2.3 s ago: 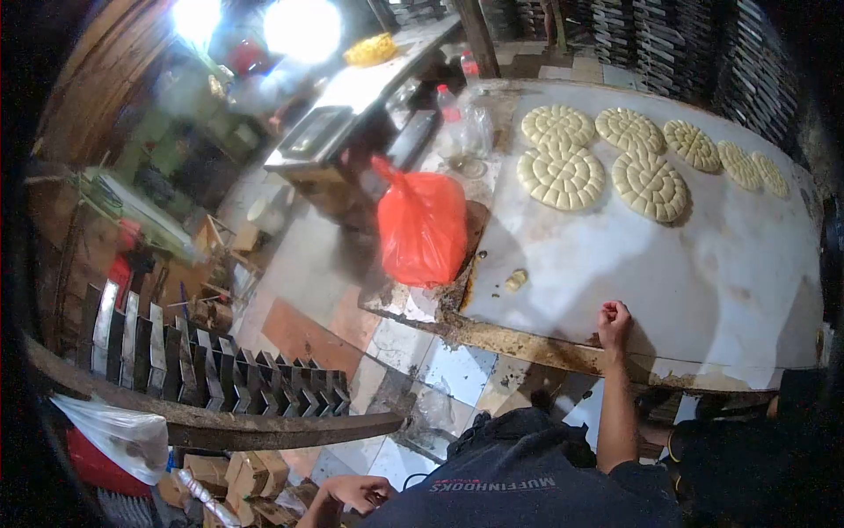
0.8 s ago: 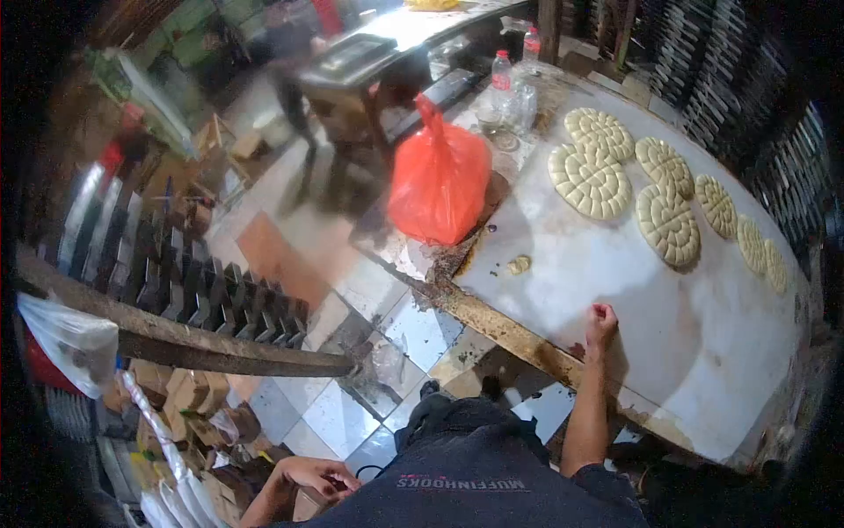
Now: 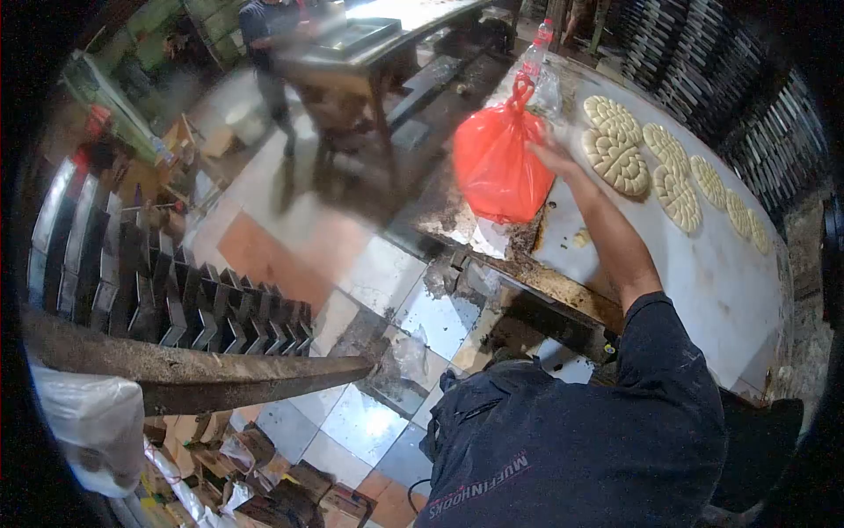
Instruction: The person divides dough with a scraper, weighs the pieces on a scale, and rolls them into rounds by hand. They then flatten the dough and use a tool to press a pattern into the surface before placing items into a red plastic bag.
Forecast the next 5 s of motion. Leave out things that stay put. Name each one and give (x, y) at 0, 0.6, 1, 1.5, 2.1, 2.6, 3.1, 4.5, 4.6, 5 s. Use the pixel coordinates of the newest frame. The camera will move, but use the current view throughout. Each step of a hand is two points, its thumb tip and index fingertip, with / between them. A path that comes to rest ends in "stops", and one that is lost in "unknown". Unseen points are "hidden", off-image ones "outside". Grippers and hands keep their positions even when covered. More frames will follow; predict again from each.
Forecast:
red plastic bag: (502, 164) (502, 163) (505, 159) (508, 163) (511, 164) (507, 160) (514, 154) (519, 137) (520, 135) (528, 131)
left hand: (374, 490)/(374, 489) (383, 410)/(387, 411) (409, 296)/(399, 296) (515, 132)/(503, 115) (510, 117)/(505, 116) (520, 133)/(513, 135) (518, 130)/(512, 130) (549, 137)/(535, 132) (545, 129)/(529, 129) (536, 113)/(521, 123)
right hand: (526, 139)/(537, 114) (529, 162)/(539, 130) (522, 120)/(525, 106) (529, 125)/(541, 133) (527, 128)/(537, 131) (531, 114)/(522, 105) (530, 99)/(522, 95) (560, 80)/(560, 71) (562, 80)/(565, 67) (545, 125)/(534, 109)

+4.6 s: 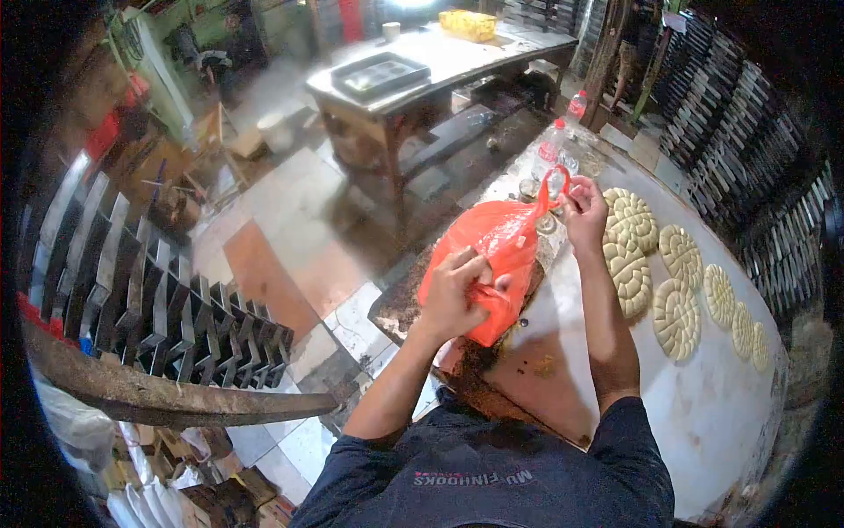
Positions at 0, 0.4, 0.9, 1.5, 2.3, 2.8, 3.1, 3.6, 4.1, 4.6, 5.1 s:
left hand: (499, 280)/(478, 280) (484, 270)/(467, 274) (435, 253)/(448, 276) (450, 312)/(458, 225) (454, 339)/(442, 277) (480, 305)/(454, 258) (476, 306)/(446, 271) (451, 333)/(429, 310) (374, 421)/(365, 408) (375, 522)/(372, 520) outside
right hand: (560, 194)/(568, 179) (510, 266)/(502, 244) (525, 303)/(531, 293) (532, 277)/(555, 212) (532, 243)/(524, 242) (517, 204)/(519, 207) (532, 204)/(527, 213) (527, 257)/(525, 259) (535, 329)/(536, 314) (393, 456)/(390, 449) (350, 519)/(337, 507)

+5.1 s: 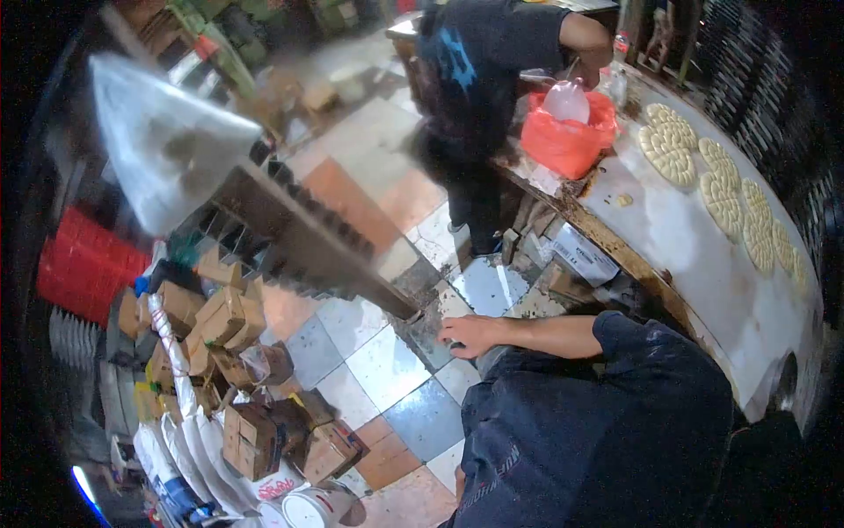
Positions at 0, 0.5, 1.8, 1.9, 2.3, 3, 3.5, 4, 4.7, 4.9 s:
left hand: (472, 452)/(471, 451) (394, 424)/(393, 423) outside outside outside outside outside outside stops
right hand: (456, 352)/(443, 338) (470, 323)/(466, 313) outside outside outside outside unknown

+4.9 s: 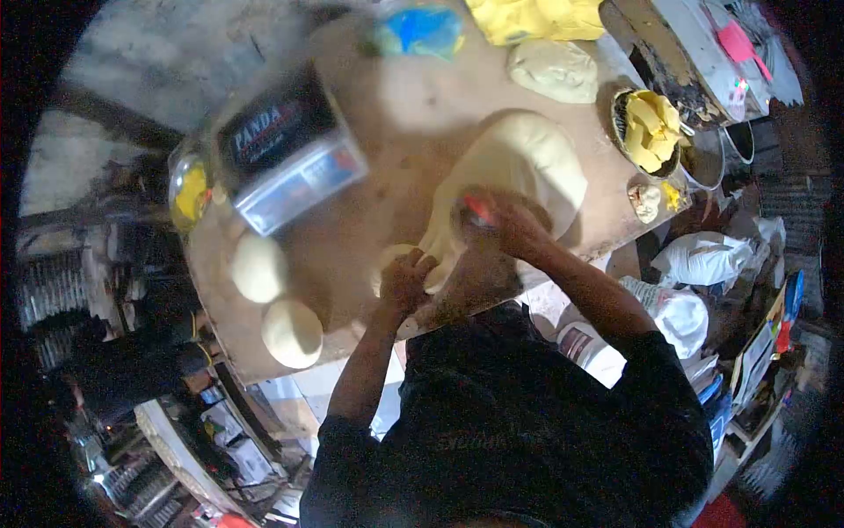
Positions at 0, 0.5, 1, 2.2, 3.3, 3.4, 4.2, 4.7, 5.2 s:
dough scraper with red handle: (472, 214) (415, 196) (487, 251) (419, 163) (495, 243) (461, 221) stops
cut dough portion: (402, 268) (288, 197) (272, 123) (271, 129) (271, 129) (271, 129) (263, 124) (359, 185) (356, 254)
left hand: (431, 284)/(433, 258) (275, 211)/(253, 180) (274, 121)/(263, 96) (399, 199)/(399, 193) (432, 230)/(425, 230) (429, 229)/(425, 226) (234, 166)/(215, 161) (256, 201)/(277, 170) (329, 257)/(323, 234)
right hand: (490, 219)/(481, 198) (441, 205)/(432, 186) (487, 255)/(500, 235) (428, 183)/(434, 161) (492, 246)/(501, 219) (471, 233)/(476, 205) (244, 144)/(238, 120) (337, 157)/(336, 138) (370, 237)/(366, 221)

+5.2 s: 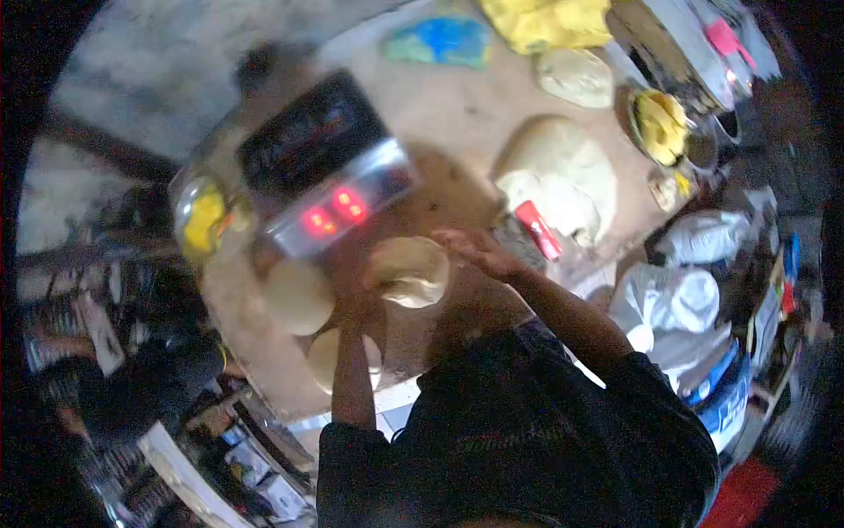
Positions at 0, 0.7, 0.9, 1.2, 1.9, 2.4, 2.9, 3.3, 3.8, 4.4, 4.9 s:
dough scraper with red handle: (529, 234) (572, 268) (663, 279) (644, 182) (584, 226) (520, 199) (513, 199) (486, 229) (631, 261) (653, 261) (607, 237)
cut dough portion: hidden hidden hidden hidden (516, 276) (509, 259) (512, 347) (361, 414) (292, 117) (305, 136) (305, 136)
left hand: (379, 277)/(367, 254) (622, 208)/(621, 170) (622, 205)/(622, 175) (596, 217)/(597, 203) (510, 307)/(490, 281) (516, 250)/(510, 222) (515, 344)/(497, 314) (372, 429)/(313, 424) (299, 113)/(235, 88) (473, 183)/(460, 154) (506, 227)/(490, 215)
right hand: (451, 250)/(440, 234) (573, 281)/(579, 255) (653, 282)/(669, 268) (641, 197)/(652, 175) (586, 232)/(577, 207) (529, 197)/(519, 183) (506, 187)/(492, 171) (486, 223)/(476, 192) (625, 262)/(642, 245) (647, 253)/(666, 244) (590, 235)/(590, 217)

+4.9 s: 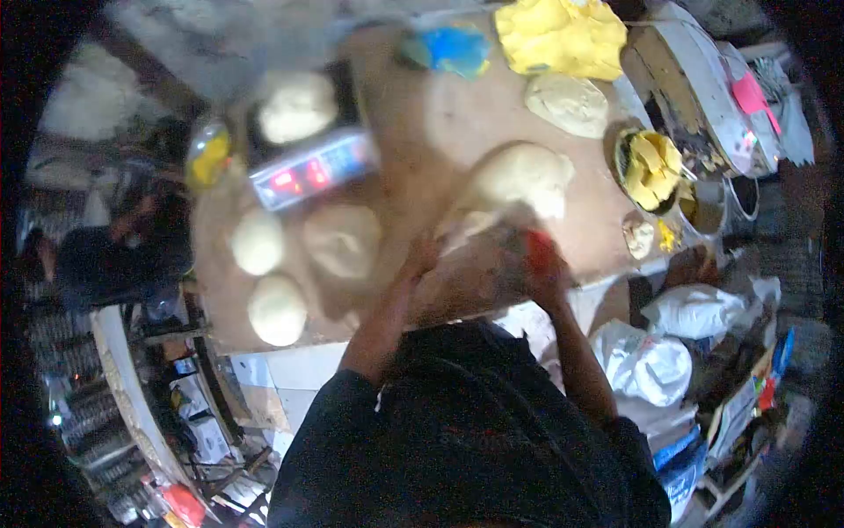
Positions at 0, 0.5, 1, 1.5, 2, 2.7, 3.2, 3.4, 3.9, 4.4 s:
dough scraper with red handle: (530, 251) (434, 171) (458, 184) (545, 230) (472, 204) (291, 170) (626, 264) (586, 271) (513, 237) (513, 237)
cut dough portion: (295, 107) (295, 107) (295, 107) (295, 107) (295, 107) (295, 107) (295, 107) (295, 107) (295, 107) (321, 92)
left hand: (451, 228)/(441, 215) (388, 186)/(389, 175) (342, 165)/(329, 150) (468, 223)/(461, 221) (275, 149)/(272, 147) (229, 129)/(231, 124) (508, 235)/(503, 203) (495, 260)/(488, 233) (248, 164)/(239, 156) (287, 138)/(271, 124)
right hand: (524, 251)/(529, 233) (440, 187)/(436, 161) (457, 188)/(468, 170) (540, 236)/(554, 228) (468, 202)/(476, 185) (297, 166)/(303, 142) (625, 259)/(637, 254) (590, 273)/(604, 265) (399, 154)/(401, 142) (318, 78)/(314, 81)

